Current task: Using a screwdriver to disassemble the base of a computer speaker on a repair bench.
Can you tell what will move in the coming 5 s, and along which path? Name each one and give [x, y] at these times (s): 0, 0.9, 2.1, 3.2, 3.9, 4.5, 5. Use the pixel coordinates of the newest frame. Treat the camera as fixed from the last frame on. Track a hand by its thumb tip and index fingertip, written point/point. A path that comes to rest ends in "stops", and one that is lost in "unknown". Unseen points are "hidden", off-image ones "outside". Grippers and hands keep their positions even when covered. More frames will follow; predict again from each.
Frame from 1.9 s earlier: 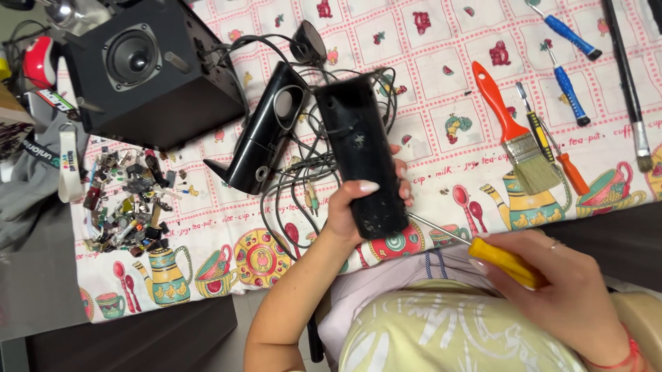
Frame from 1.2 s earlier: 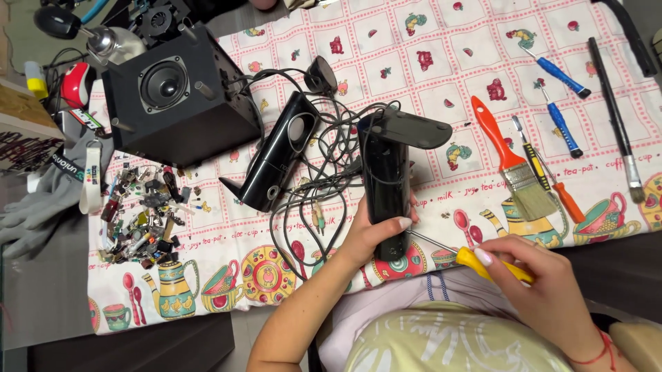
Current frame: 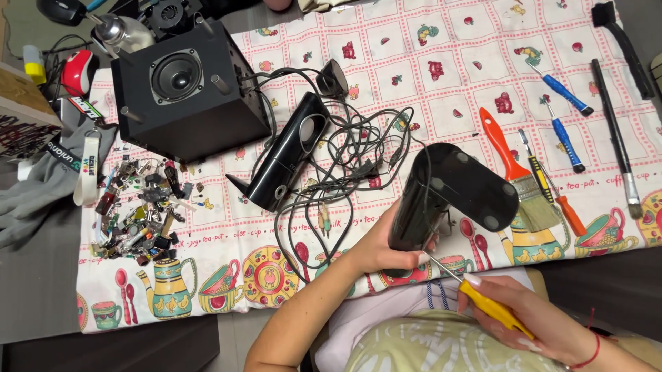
black satellite speaker with oval base: [422, 205] [413, 196] [385, 183] [391, 187] [388, 193] [382, 188] [376, 190]
yellow-handled screwdriver: [478, 298] [472, 274] [469, 259] [472, 259] [493, 282] [468, 260] [489, 270]
left hand: [421, 257]/[434, 213] [416, 249]/[426, 213] [407, 229]/[412, 192] [410, 233]/[417, 207] [407, 241]/[417, 204] [405, 233]/[412, 202] [399, 235]/[405, 187]
right hand: [469, 277]/[462, 315] [472, 284]/[483, 293] [469, 272]/[468, 243] [482, 274]/[475, 237] [479, 268]/[468, 310] [463, 272]/[481, 236] [475, 262]/[464, 294]

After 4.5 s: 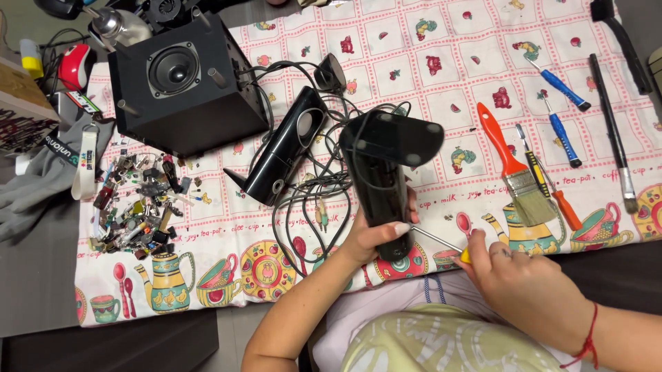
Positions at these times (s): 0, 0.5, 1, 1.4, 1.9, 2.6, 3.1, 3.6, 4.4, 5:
black satellite speaker with oval base: [381, 183] [374, 185] [372, 184] [369, 183] [376, 188] [368, 183] stops
yellow-handled screwdriver: [467, 255] [487, 265] [464, 247] [472, 248] [473, 251] [478, 247] [471, 243] [475, 251] [461, 256] [485, 249]
left hand: [403, 227]/[411, 197] [397, 230]/[403, 182] [398, 225]/[400, 189] [390, 221]/[396, 181] [401, 233]/[408, 197] [392, 222]/[397, 180] [397, 223]/[401, 193] [388, 215]/[396, 177] [391, 213]/[400, 178] [394, 221]/[397, 180]
right hand: [461, 267]/[479, 231] [473, 256]/[462, 289] [461, 264]/[462, 223] [472, 269]/[463, 226] [463, 259]/[489, 278] [476, 247]/[493, 275] [474, 259]/[480, 252] [487, 270]/[474, 235] [494, 261]/[470, 239] [482, 241]/[475, 278]

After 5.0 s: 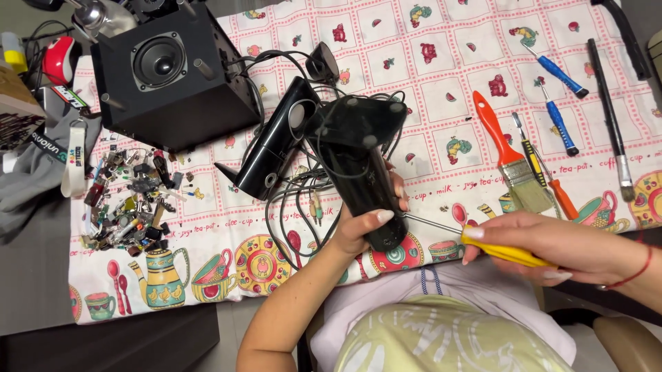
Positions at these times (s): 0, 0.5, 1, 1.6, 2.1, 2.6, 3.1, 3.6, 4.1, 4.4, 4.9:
black satellite speaker with oval base: [362, 175] [360, 171] [359, 174] [360, 173] [353, 172] [364, 175] [344, 167] [341, 166] [347, 168] [345, 167] [351, 168]
yellow-handled screwdriver: [478, 241] [455, 239] [476, 246] [458, 238] [481, 241] [468, 230] [464, 224] [485, 236] [477, 248] [476, 248] [471, 240]
left hand: [387, 214]/[390, 173] [381, 201]/[387, 168] [382, 210]/[387, 169] [384, 208]/[390, 180] [377, 208]/[384, 166] [389, 219]/[395, 184] [367, 200]/[376, 162] [345, 196]/[374, 164] [350, 201]/[380, 166] [350, 200]/[380, 165] [364, 201]/[385, 165]
right hand: [475, 233]/[468, 270] [479, 236]/[463, 226] [472, 231]/[460, 264] [481, 246]/[459, 216] [469, 228]/[488, 270] [468, 245]/[461, 224] [467, 240]/[455, 213] [490, 256]/[485, 242] [484, 269]/[482, 260] [488, 269]/[481, 253] [487, 264]/[482, 234]

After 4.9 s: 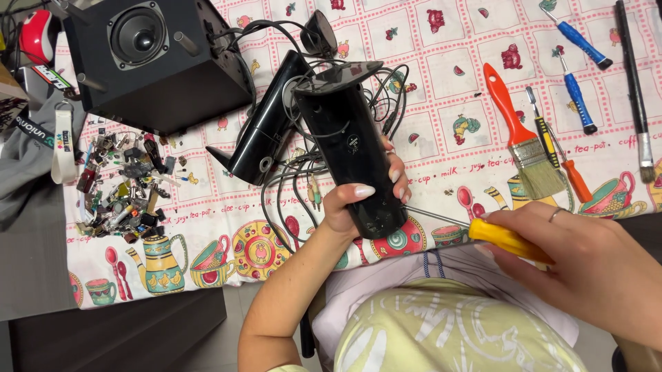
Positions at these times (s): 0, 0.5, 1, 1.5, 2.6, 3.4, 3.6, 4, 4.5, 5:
black satellite speaker with oval base: [352, 153] [354, 152] [353, 150] [355, 151] [354, 153] [368, 155] [360, 150] [355, 156] [365, 158] [353, 153]
yellow-handled screwdriver: [481, 228] [476, 227] [481, 228] [475, 226] [480, 221] [475, 219] [466, 225] [480, 229] [479, 229] [472, 212]
left hand: [366, 189]/[388, 149] [374, 190]/[389, 148] [373, 189]/[389, 147] [373, 190]/[391, 150] [376, 193]/[389, 151] [392, 198]/[400, 165] [383, 185]/[391, 150] [382, 198]/[392, 154] [390, 205]/[399, 161] [378, 191]/[386, 149]
right hand: [497, 255]/[493, 222] [494, 250]/[495, 223] [501, 246]/[501, 221] [494, 246]/[493, 222] [485, 222]/[495, 249] [480, 236]/[486, 213] [498, 237]/[473, 216] [483, 230]/[468, 233] [474, 233]/[482, 264] [472, 231]/[474, 194]

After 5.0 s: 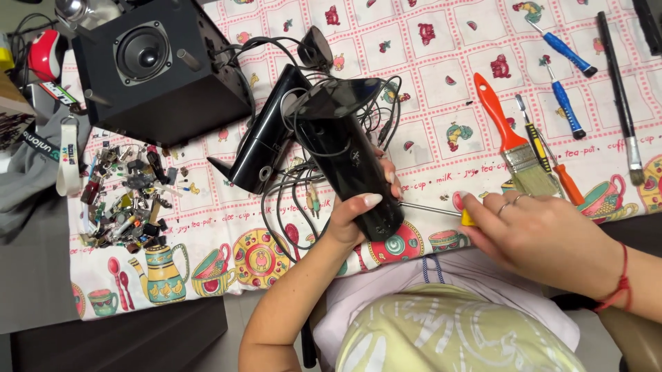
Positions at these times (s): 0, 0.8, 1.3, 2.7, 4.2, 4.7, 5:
black satellite speaker with oval base: [350, 161] [340, 158] [345, 160] [354, 159] [352, 161] [367, 168] [365, 161]
yellow-handled screwdriver: [467, 217] [484, 235] [474, 241] [471, 234] [479, 239] [473, 228] [468, 221]
left hand: [374, 197]/[381, 157] [341, 190]/[372, 154] [356, 197]/[383, 158] [379, 197]/[388, 158] [378, 201]/[388, 157] [398, 214]/[401, 180] [394, 204]/[397, 170]
right hand: [467, 235]/[467, 199] [498, 249]/[489, 262] [477, 251]/[499, 278] [465, 254]/[470, 222] [477, 226]/[479, 265] [475, 227]/[482, 260] [463, 242]/[482, 211]

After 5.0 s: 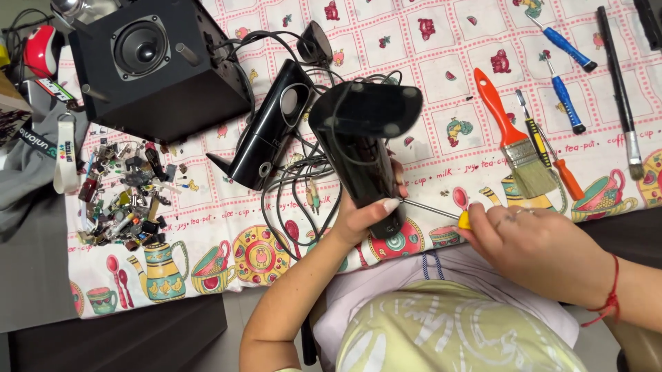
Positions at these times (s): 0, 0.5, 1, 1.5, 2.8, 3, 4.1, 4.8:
black satellite speaker with oval base: [362, 160] [352, 154] [341, 150] [346, 153] [354, 159] stops
yellow-handled screwdriver: [465, 220] [464, 206] [496, 218] [498, 263] [484, 257] [485, 258] [492, 267] [487, 262]
left hand: [392, 203]/[395, 169] [377, 183]/[381, 148] [345, 179]/[372, 147] [349, 184]/[379, 151] [359, 191]/[388, 158] [359, 191]/[388, 158] [363, 195]/[391, 159] [363, 195]/[391, 161]
right hand: [461, 240]/[479, 210] [481, 208]/[470, 196] [521, 245]/[524, 219] [532, 328]/[549, 259] [501, 291]/[528, 254] [503, 290]/[529, 253] [511, 308]/[530, 261] [503, 297]/[528, 258]

